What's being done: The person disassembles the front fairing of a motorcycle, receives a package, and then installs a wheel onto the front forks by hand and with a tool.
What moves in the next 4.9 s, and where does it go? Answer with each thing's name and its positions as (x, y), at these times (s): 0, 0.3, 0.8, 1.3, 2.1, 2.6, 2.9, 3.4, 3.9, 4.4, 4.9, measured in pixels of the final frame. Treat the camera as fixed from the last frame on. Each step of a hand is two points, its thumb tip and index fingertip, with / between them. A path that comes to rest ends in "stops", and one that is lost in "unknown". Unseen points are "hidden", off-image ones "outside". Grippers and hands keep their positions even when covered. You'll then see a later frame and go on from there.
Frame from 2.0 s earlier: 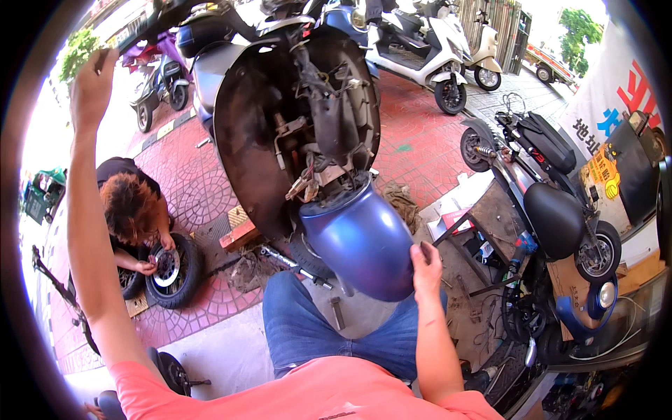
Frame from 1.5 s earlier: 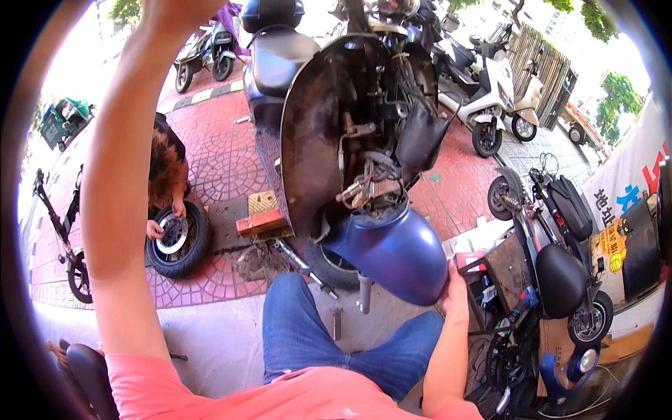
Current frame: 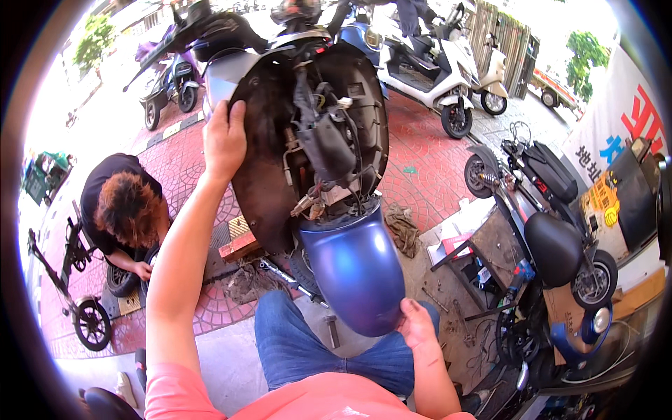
scooter steering assembly with blue fender and forks: (355, 268) (354, 270) (338, 269) (343, 271) (344, 270) (345, 269) (343, 272) (336, 274) (350, 272) (342, 280) (333, 278)
left hand: (240, 102)/(235, 109) (239, 102)/(234, 101) (230, 98)/(219, 97) (229, 102)/(218, 103) (229, 105)/(217, 104) (234, 104)/(226, 106) (236, 102)/(223, 107) (227, 105)/(219, 106) (239, 107)/(229, 108) (252, 106)/(237, 116) (328, 178)/(322, 154)
right hand: (403, 301)/(394, 300) (380, 313)/(374, 317) (398, 250)/(400, 248) (347, 156)/(351, 156) (357, 143)/(362, 154) (355, 139)/(364, 147) (347, 144)/(350, 153) (344, 162)/(346, 160) (360, 166)/(353, 171) (302, 180)/(339, 138) (333, 124)/(336, 131)

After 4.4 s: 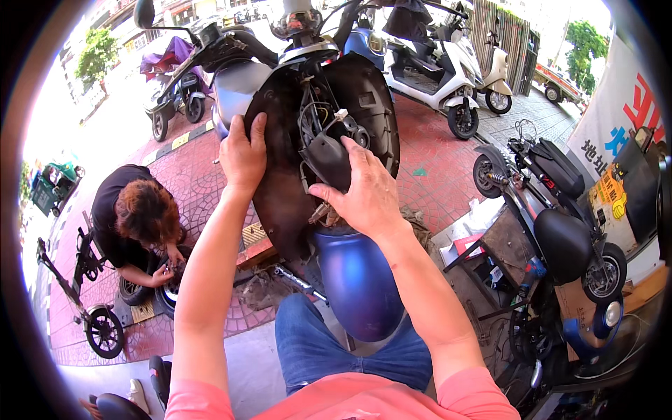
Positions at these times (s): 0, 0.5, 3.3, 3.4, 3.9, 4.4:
scooter wheel with black tire and dark spokes: hidden hidden (351, 255) (349, 257) (363, 259) (432, 285)
left hand: (263, 115)/(248, 125) (341, 183)/(333, 159) (273, 362)/(266, 361) (286, 363)/(282, 360) (351, 367)/(342, 364) (377, 353)/(369, 352)
right hand: (316, 186)/(350, 144) (344, 130)/(346, 137) (372, 276)/(371, 284) (369, 276)/(366, 284) (385, 267)/(387, 271) (454, 287)/(465, 283)

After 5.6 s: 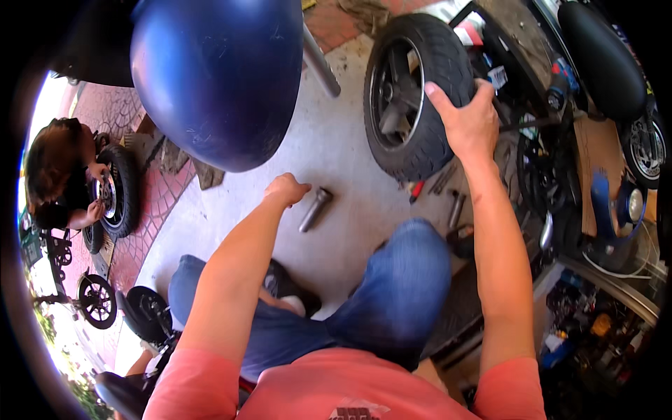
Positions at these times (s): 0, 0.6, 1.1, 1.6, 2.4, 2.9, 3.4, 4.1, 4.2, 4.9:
scooter steering assembly with blue fender and forks: (217, 76) (217, 62) (273, 54) (264, 61) (259, 46) (235, 29) (238, 27) (255, 78) (247, 77) (262, 117)
scooter wheel with black tire and dark spokes: (418, 97) (425, 198) (399, 193) (398, 190) (396, 194) (362, 146) (324, 123) (328, 135) (327, 134) (312, 126)
left hand: (305, 194)/(290, 199) (264, 92)/(262, 90) (276, 95)/(265, 94) (271, 78)/(274, 83) (261, 74)/(265, 81) (245, 97)/(255, 96) (245, 102)/(258, 109) (279, 108)/(287, 90) (276, 106)/(287, 87) (305, 164)/(273, 130)
right hand: (429, 92)/(477, 87) (434, 235)/(477, 202) (421, 211)/(459, 163) (417, 210)/(458, 160) (411, 227)/(451, 169) (373, 182)/(404, 121) (341, 148)/(369, 130) (344, 123)/(355, 119) (366, 110)/(375, 105) (418, 120)/(418, 114)

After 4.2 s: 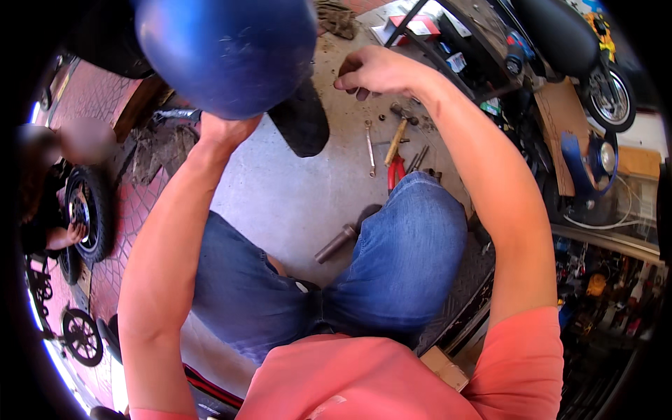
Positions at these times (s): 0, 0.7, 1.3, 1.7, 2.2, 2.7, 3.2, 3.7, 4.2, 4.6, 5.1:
scooter steering assembly with blue fender and forks: (226, 52) (246, 74) (246, 74) (246, 74) (258, 76) (278, 60) (278, 51) (201, 32) (194, 33) (189, 51) (218, 43)
scooter wheel with black tire and dark spokes: (299, 118) (292, 103) (313, 102) (322, 107) (296, 120) (296, 118) (296, 114) (292, 98) (294, 85) (290, 80) (296, 86)
left hand: (248, 92)/(259, 72) (285, 136)/(248, 111) (319, 135)/(270, 103) (320, 147)/(286, 117) (240, 111)/(237, 113) (241, 75)/(237, 80) (236, 79)/(237, 81) (230, 80)/(237, 80) (220, 84)/(225, 84) (228, 79)/(227, 84) (237, 81)/(233, 88)
right hand: (337, 84)/(345, 83) (383, 105)/(382, 101) (337, 84)/(329, 82) (330, 107)/(320, 82) (285, 102)/(289, 83) (288, 98)/(284, 80) (287, 90)/(280, 67) (288, 132)/(309, 84) (285, 118)/(305, 74) (287, 109)/(306, 71) (285, 107)/(299, 77)

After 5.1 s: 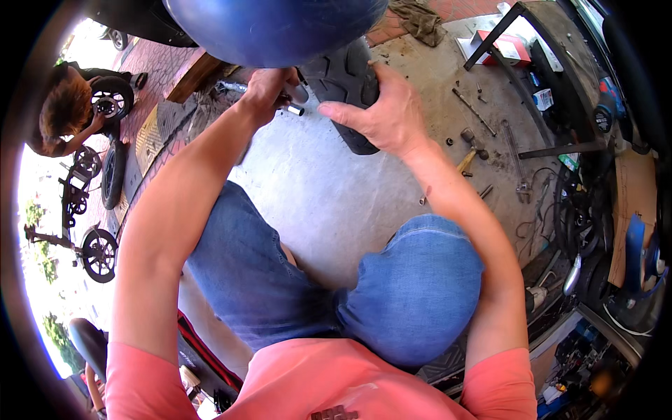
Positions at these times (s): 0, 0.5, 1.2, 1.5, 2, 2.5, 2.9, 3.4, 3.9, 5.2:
scooter steering assembly with blue fender and forks: (273, 28) outside outside outside outside (237, 3) (235, 3) (234, 9) (222, 4) hidden
scooter wheel with black tire and dark spokes: (346, 89) (333, 81) (332, 81) (334, 98) (328, 107) (327, 112) (328, 109) (326, 106) (322, 95) hidden
long thin axle bolt: (474, 111) (474, 111) (474, 111) (474, 111) (474, 111) (474, 111) (474, 111) (474, 111) (474, 111) (469, 95)
left hand: (296, 70)/(293, 76) (283, 68)/(290, 67) (267, 82)/(283, 60) (270, 81)/(287, 62) (269, 81)/(288, 68) (273, 83)/(287, 67) (269, 85)/(283, 68) (268, 90)/(281, 70) (268, 85)/(277, 63) unknown
right hand: (326, 111)/(355, 79) (318, 120)/(355, 80) (317, 121)/(352, 78) (368, 77)/(365, 78) (350, 71)/(346, 65) (354, 73)/(345, 62) (365, 52)/(345, 49) (364, 40)/(355, 53) (364, 38)/(354, 53) (484, 97)/(486, 100)

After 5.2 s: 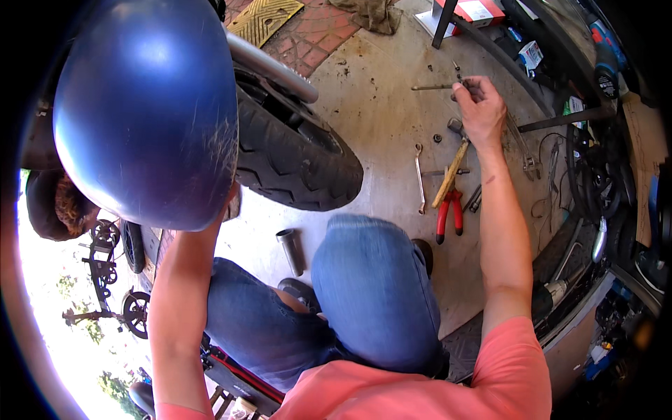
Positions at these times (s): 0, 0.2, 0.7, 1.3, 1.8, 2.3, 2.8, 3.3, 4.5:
scooter steering assembly with blue fender and forks: hidden hidden hidden hidden hidden hidden (162, 99) (152, 99) (134, 109)
scooter wheel with black tire and dark spokes: hidden hidden hidden hidden hidden hidden (306, 149) (298, 148) (284, 143)
long thin axle bolt: (441, 87) (407, 84) (360, 71) (314, 63) (314, 56) (314, 57) (323, 52) (318, 47) (314, 57)
right hand: (460, 83)/(464, 84) (447, 74)/(448, 73) (408, 22)/(404, 27) outside/(354, 9) (351, 7)/(349, 19) (347, 13)/(345, 24) (348, 15)/(342, 27) (345, 12)/(340, 23) (360, 8)/(357, 23)

